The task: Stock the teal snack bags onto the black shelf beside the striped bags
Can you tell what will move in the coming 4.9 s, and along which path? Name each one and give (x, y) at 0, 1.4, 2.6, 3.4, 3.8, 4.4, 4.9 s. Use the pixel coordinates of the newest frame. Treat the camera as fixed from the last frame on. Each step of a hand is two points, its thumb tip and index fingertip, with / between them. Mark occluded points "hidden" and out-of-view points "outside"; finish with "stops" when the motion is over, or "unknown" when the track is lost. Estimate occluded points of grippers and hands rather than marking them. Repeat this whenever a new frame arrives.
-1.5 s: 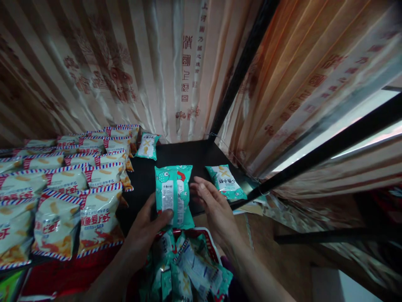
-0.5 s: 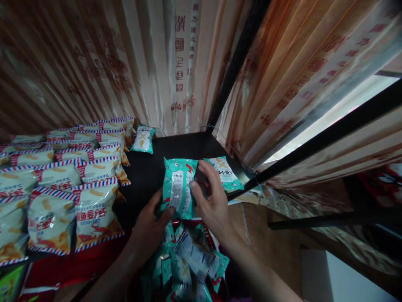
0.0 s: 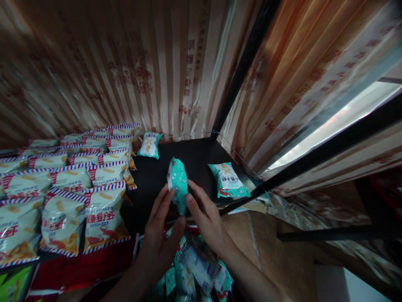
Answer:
teal snack bag: (178, 185) (178, 181) (169, 175) (152, 149) (145, 147) (148, 149) (149, 151)
left hand: (180, 216)/(174, 191) (165, 198)/(166, 192) (154, 194)/(155, 193) (150, 171)/(149, 162) (149, 164)/(150, 156) (151, 165)/(150, 159) (154, 169)/(154, 158)
right hand: (187, 196)/(183, 180) (184, 190)/(182, 180) (169, 194)/(176, 176) (154, 167)/(160, 153) (147, 161)/(151, 150) (152, 163)/(154, 154) (161, 149)/(160, 143)

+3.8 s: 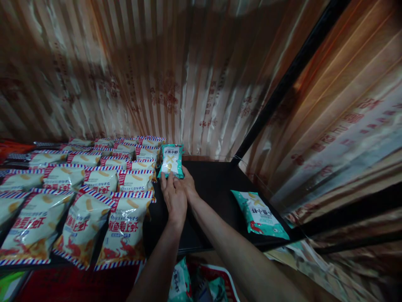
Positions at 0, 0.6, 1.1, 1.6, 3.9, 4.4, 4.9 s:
teal snack bag: (170, 159) (170, 159) (170, 159) (170, 159) (174, 146) stops
left hand: (175, 178)/(175, 171) (175, 180)/(173, 173) (177, 184)/(178, 173) stops
right hand: (172, 175)/(175, 165) (174, 179)/(176, 170) (184, 165)/(183, 160) unknown

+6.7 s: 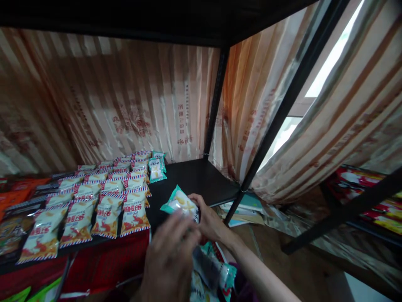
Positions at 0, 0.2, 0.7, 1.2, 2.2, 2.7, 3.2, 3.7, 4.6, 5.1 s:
teal snack bag: (182, 206) (178, 209) (180, 191) (184, 199) (184, 194) (173, 184) (166, 188) (164, 190) (173, 198) (175, 200)
left hand: (174, 243)/(172, 222) (170, 209)/(161, 199) (169, 195)/(167, 192) (176, 191)/(177, 191) (178, 194)/(176, 192) (170, 191)/(167, 187) (162, 183)/(162, 186) (160, 182)/(158, 183) (170, 185)/(168, 186) (174, 189)/(173, 188)
right hand: (191, 222)/(188, 198) (189, 224)/(183, 200) (188, 187)/(198, 170) (192, 182)/(191, 179) (198, 178)/(198, 172) (179, 190)/(177, 186) (173, 195)/(172, 190) (173, 198)/(173, 192) (182, 187)/(178, 186) (183, 186)/(183, 188)

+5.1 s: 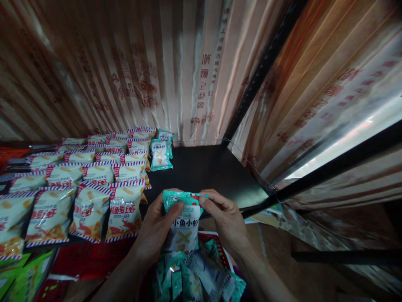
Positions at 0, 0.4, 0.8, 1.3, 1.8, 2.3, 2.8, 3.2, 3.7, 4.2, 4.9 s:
teal snack bag: (183, 221) (191, 213) (174, 195) (167, 190) (172, 187) (174, 187) (173, 188) (172, 188) (172, 189) (172, 188) (179, 195)
left hand: (183, 202)/(182, 196) (188, 211)/(185, 195) (170, 192)/(171, 187) (164, 187)/(165, 189) (172, 193)/(167, 180) (177, 195)/(166, 178) (168, 192)/(164, 181) (165, 193)/(165, 184) (161, 195)/(163, 188) (168, 190)/(170, 189) (177, 192)/(177, 192)
right hand: (200, 198)/(198, 200) (206, 188)/(205, 186) (208, 187)/(202, 180) (182, 207)/(182, 207) (185, 205)/(187, 209) (186, 204)/(191, 211) (181, 209)/(184, 209) (180, 210)/(184, 208) (180, 211)/(184, 210) (187, 205)/(189, 211) (191, 209)/(197, 216)

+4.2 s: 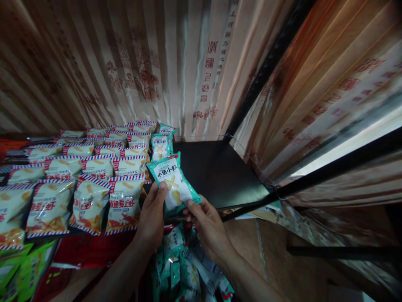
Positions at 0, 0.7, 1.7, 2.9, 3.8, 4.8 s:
teal snack bag: (172, 183) (180, 190) (185, 185) (196, 202) (199, 211) (195, 202)
left hand: (168, 185)/(171, 183) (178, 187)/(177, 187) (176, 184)/(180, 180) (199, 207)/(195, 190) (200, 211)/(199, 199) (191, 201)/(192, 191)
right hand: (188, 200)/(189, 206) (192, 205)/(197, 212) (196, 216)/(187, 215) (215, 192)/(212, 180) (217, 183)/(212, 182) (220, 181)/(215, 174)

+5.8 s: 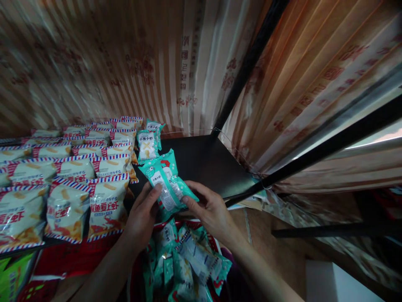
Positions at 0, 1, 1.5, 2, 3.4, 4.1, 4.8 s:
teal snack bag: (166, 183) (162, 186) (164, 185) (160, 185) (179, 180) (180, 172) (162, 159)
left hand: (165, 190)/(165, 182) (160, 195)/(156, 181) (163, 194)/(158, 182) (164, 193)/(159, 184) (154, 190)/(166, 179) (172, 193)/(171, 189) (159, 187)/(152, 174)
right hand: (184, 197)/(180, 186) (178, 201)/(182, 196) (183, 199)/(188, 176) (190, 200)/(172, 183) (175, 207)/(182, 174) (188, 185)/(185, 175) (163, 170)/(165, 163)

